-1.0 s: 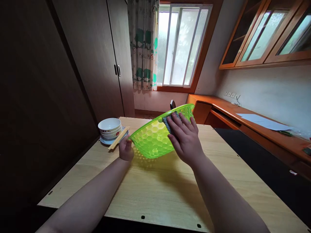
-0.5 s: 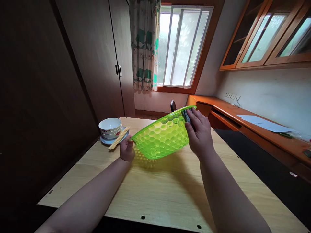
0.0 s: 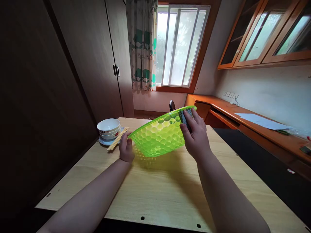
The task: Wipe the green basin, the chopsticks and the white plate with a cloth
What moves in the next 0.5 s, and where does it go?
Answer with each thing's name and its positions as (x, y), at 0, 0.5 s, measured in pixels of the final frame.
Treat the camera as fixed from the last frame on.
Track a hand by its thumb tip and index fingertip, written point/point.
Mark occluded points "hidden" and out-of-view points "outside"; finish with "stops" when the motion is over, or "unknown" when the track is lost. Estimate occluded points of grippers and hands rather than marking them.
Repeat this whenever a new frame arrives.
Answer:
blue-grey cloth: (185, 116) (175, 122)
left hand: (129, 137)/(133, 133) (132, 139)/(133, 140)
right hand: (182, 123)/(183, 109) (168, 133)/(168, 115)

